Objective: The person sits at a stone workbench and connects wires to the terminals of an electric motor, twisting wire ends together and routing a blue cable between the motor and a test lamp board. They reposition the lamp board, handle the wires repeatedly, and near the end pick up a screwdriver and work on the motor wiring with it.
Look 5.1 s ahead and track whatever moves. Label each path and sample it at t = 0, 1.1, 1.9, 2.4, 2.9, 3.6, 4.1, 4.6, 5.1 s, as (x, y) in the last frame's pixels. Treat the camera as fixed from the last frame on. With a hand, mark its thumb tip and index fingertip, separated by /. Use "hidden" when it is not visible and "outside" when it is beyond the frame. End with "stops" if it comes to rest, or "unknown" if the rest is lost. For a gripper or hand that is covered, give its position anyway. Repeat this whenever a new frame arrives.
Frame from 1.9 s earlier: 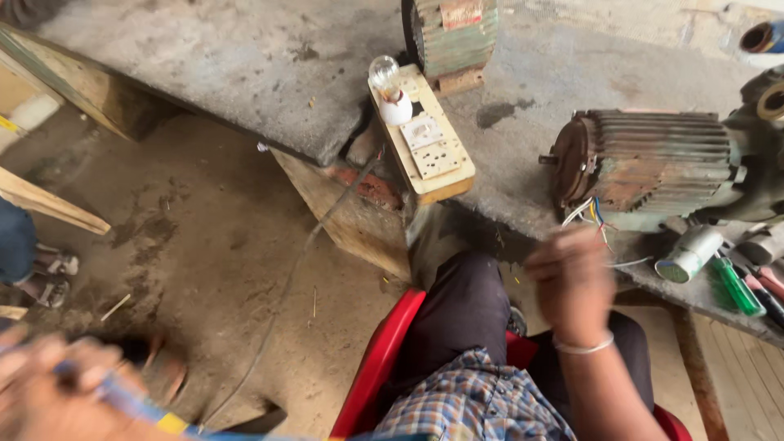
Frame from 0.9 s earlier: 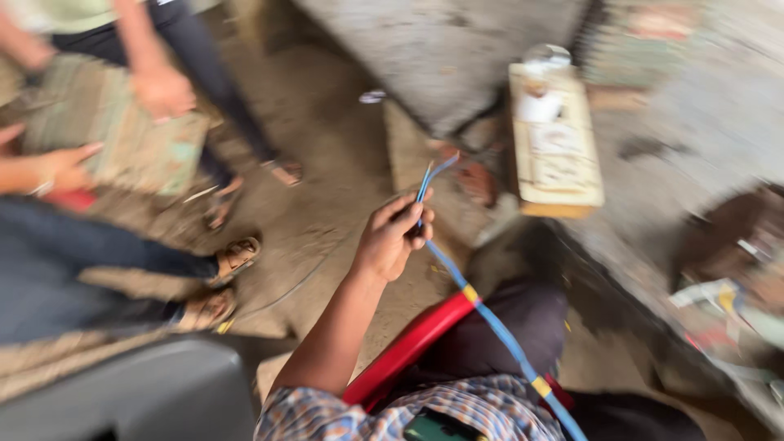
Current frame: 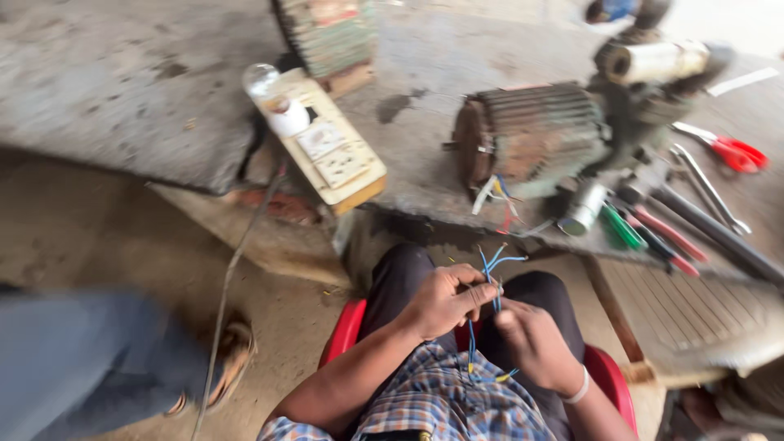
cream socket board with test bulb: (321, 138) (321, 138) (319, 145) (311, 163) (303, 164) (349, 146) (347, 150) (353, 150) (289, 157)
blue cable with yellow tape bands: (480, 367) (510, 370) (426, 316) (429, 318) (404, 344) (420, 356) (379, 293) (359, 292) (379, 334)
left hand: (494, 289)/(498, 291) (506, 316)/(508, 313) (331, 181)/(288, 192) (309, 207)/(280, 210) (282, 206)/(295, 214) (387, 196)/(388, 200) (271, 169)/(267, 94) (285, 179)/(300, 105) (287, 214)/(225, 163)
right hand: (498, 314)/(498, 324) (549, 332)/(543, 318) (580, 296)/(555, 288) (573, 285)/(548, 281) (524, 272)/(505, 268) (532, 277)/(521, 269) (487, 275)/(478, 262) (475, 252)/(467, 240) (491, 278)/(480, 266)

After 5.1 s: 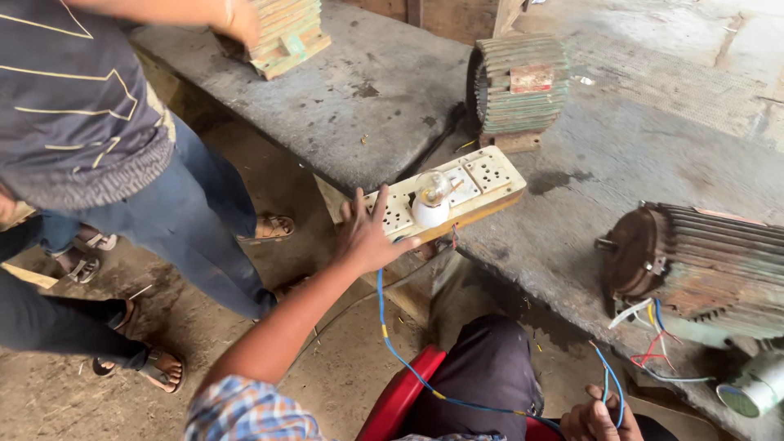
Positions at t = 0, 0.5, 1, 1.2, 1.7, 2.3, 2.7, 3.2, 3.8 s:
cream socket board with test bulb: (439, 198) (442, 195) (451, 199) (477, 207) (533, 199) stops
blue cable with yellow tape bands: (456, 402) (485, 418) (515, 412) (519, 427) (545, 409) outside outside (534, 368) (528, 365)
left hand: (416, 248)/(385, 185) (437, 254)/(401, 205) (434, 258)/(415, 209) (449, 261)/(429, 208) (477, 247)/(447, 223) (424, 363)/(413, 352) (383, 364)/(394, 352) (463, 198)/(458, 194) (475, 189)/(469, 191)
right hand: (601, 405)/(591, 385) (642, 434)/(632, 412) outside/(674, 423) outside/(680, 414) outside outside outside outside outside

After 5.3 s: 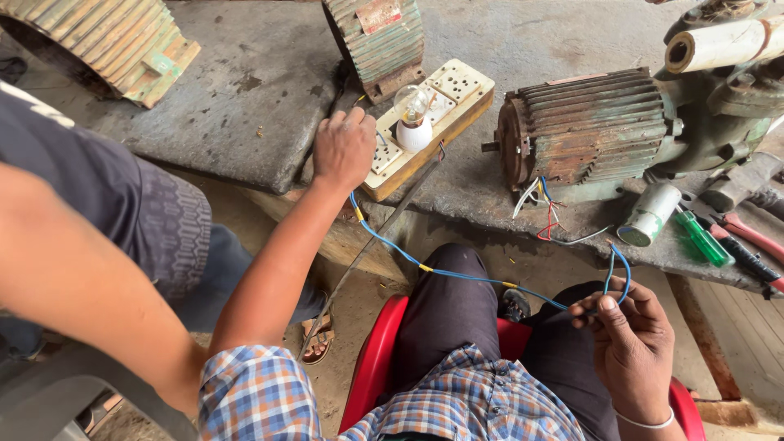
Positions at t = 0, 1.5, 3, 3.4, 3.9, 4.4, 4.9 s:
blue cable with yellow tape bands: (453, 274) (459, 276) (396, 265) (395, 264) (397, 261) (397, 254) (403, 243)
left hand: (368, 127)/(366, 133) (451, 232)/(454, 228) (479, 224)/(480, 221) (479, 223)/(480, 220) (477, 223)/(478, 220) (477, 205)/(473, 192) (486, 171)/(484, 162)
right hand: (610, 304)/(611, 282) (591, 302)/(595, 286) (571, 264)/(572, 257) (573, 253)/(573, 245) (581, 239)/(582, 231) (593, 246)/(593, 237) (604, 250)/(604, 240)

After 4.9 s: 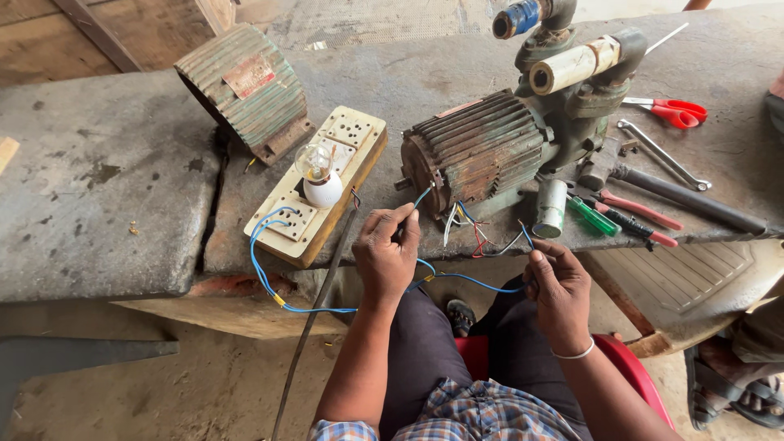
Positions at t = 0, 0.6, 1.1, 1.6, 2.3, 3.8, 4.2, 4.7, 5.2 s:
blue cable with yellow tape bands: (352, 310) (349, 307) (347, 311) (345, 309) (345, 310) (316, 307) (332, 307) (342, 309) (344, 305)
right hand: (535, 254)/(530, 245) (521, 251)/(515, 242) (502, 247)/(497, 239) (511, 250)/(506, 240) (514, 249)/(508, 240) (464, 277)/(461, 277) (497, 275)/(496, 269) (501, 250)/(497, 243) (504, 250)/(501, 241)

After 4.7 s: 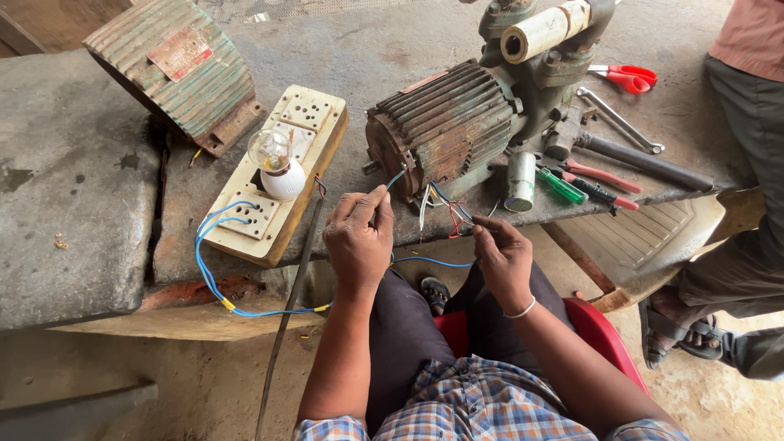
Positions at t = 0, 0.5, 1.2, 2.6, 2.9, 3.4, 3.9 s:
blue cable with yellow tape bands: (320, 309) (322, 304) (320, 302) (330, 330) (345, 320) (331, 315) (377, 302)
left hand: (386, 196)/(382, 188) (385, 196)/(382, 188) (386, 196)/(382, 189) (459, 300)/(455, 286) (469, 298)/(462, 283) (392, 285)/(377, 269) (237, 192)/(222, 209)
right hand: (478, 229)/(472, 222) (481, 229)/(477, 220) (487, 259)/(485, 251) (495, 309)/(483, 300) (481, 292)/(468, 286) (496, 272)/(483, 267) (533, 281)/(521, 276)

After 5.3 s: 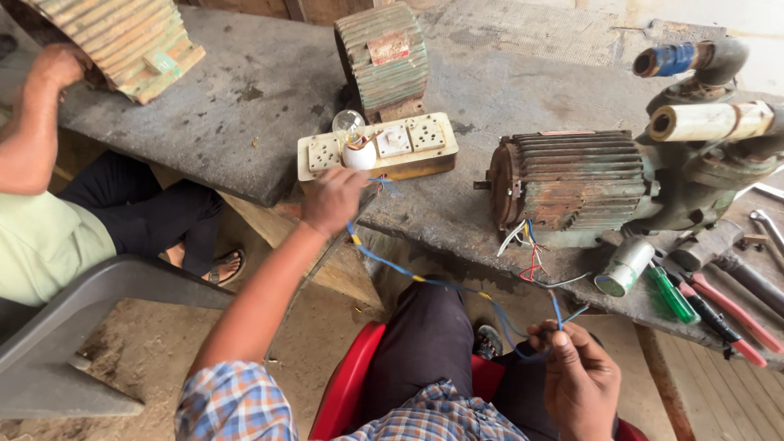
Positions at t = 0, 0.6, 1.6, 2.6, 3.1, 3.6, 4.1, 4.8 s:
blue cable with yellow tape bands: (429, 281) (471, 264) (460, 264) (459, 259) (458, 259) (457, 268) (457, 270) (452, 265)
left hand: (365, 177)/(367, 174) (415, 114)/(412, 120) (431, 117)/(430, 127) (427, 109)/(426, 117) (430, 110)/(427, 118) (443, 89)/(413, 95) (447, 100)/(425, 74) (581, 331)/(589, 310)
right hand: (562, 339)/(553, 328) (619, 345)/(611, 325) (608, 345)/(599, 327) stops

